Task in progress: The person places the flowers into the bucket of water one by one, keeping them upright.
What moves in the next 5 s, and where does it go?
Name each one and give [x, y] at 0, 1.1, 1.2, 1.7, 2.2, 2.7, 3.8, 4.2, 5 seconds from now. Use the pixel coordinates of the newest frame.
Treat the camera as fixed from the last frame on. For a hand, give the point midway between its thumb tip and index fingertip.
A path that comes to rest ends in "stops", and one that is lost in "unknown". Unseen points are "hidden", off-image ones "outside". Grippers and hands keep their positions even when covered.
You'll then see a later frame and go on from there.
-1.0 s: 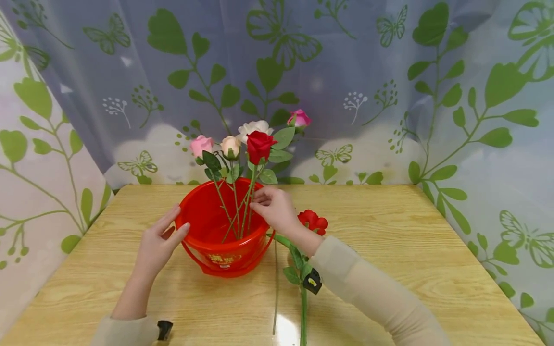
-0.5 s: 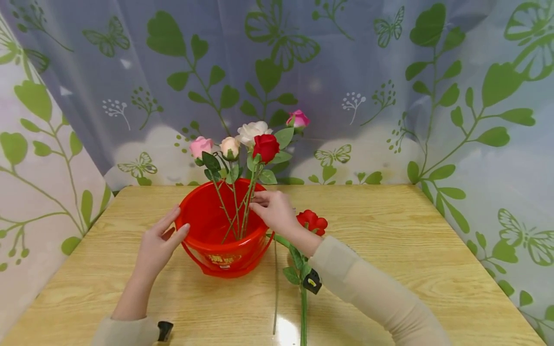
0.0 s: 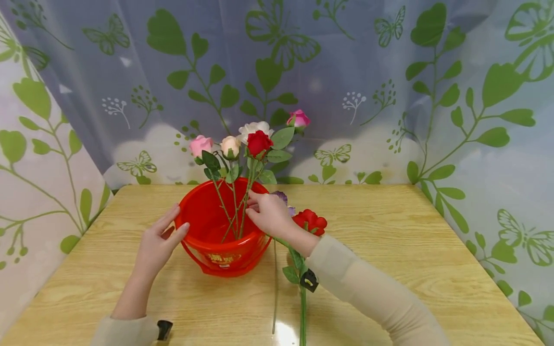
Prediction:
large open red rose: [302, 269] [302, 269] [302, 269] [302, 269] [302, 269] [302, 269] [303, 269] [305, 264] [315, 226]
right hand: [249, 199] [282, 224] [284, 226] [299, 255] [305, 283] [305, 289] [301, 291] [302, 287] [310, 254]

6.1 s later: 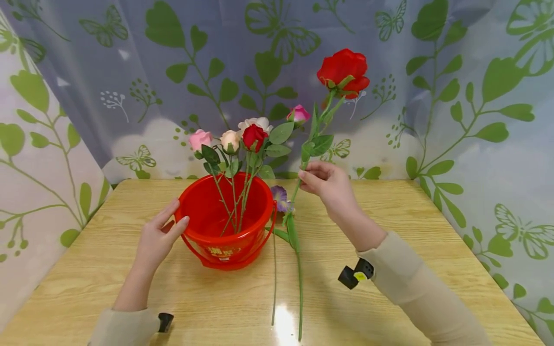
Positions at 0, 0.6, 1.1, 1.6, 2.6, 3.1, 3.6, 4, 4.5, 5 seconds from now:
large open red rose: [314, 140] [287, 132] [256, 151] [236, 168] [227, 184] stops
right hand: [300, 173] [273, 164] [251, 182] [242, 198] [243, 200] [266, 210] [293, 233] [300, 242] [300, 250] [296, 255]

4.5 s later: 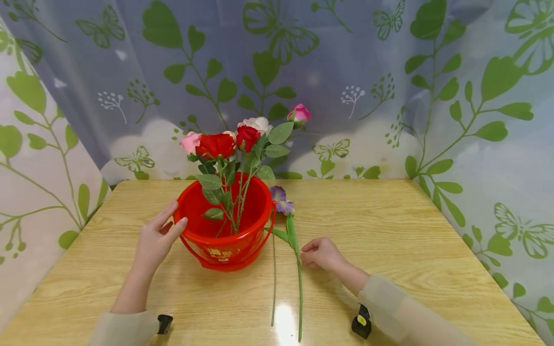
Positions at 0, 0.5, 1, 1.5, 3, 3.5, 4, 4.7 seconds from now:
white tulip: [299, 259] [297, 259] [296, 259] [311, 247] [308, 125] [275, 133] [266, 143] [257, 170]
right hand: [300, 250] [295, 255] [295, 255] [309, 242] [295, 144] [266, 149] [260, 163] [256, 184]

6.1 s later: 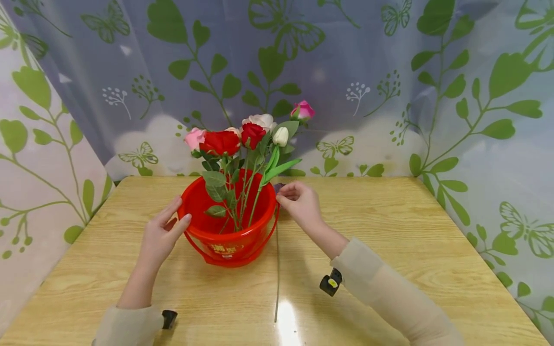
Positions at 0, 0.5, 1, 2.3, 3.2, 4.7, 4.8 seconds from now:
purple iris: [278, 239] [278, 239] [278, 239] [277, 240] [286, 232] [328, 114] [321, 112]
right hand: [279, 194] [286, 211] [280, 230] [277, 238] [284, 233] [307, 142] [300, 140]

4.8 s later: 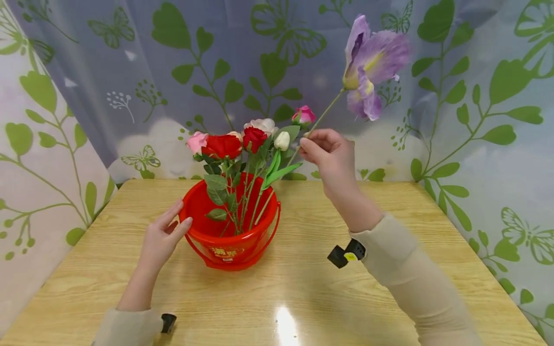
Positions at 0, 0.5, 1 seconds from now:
purple iris: [322, 116] [270, 155] [247, 185]
right hand: [301, 144] [262, 174] [253, 195]

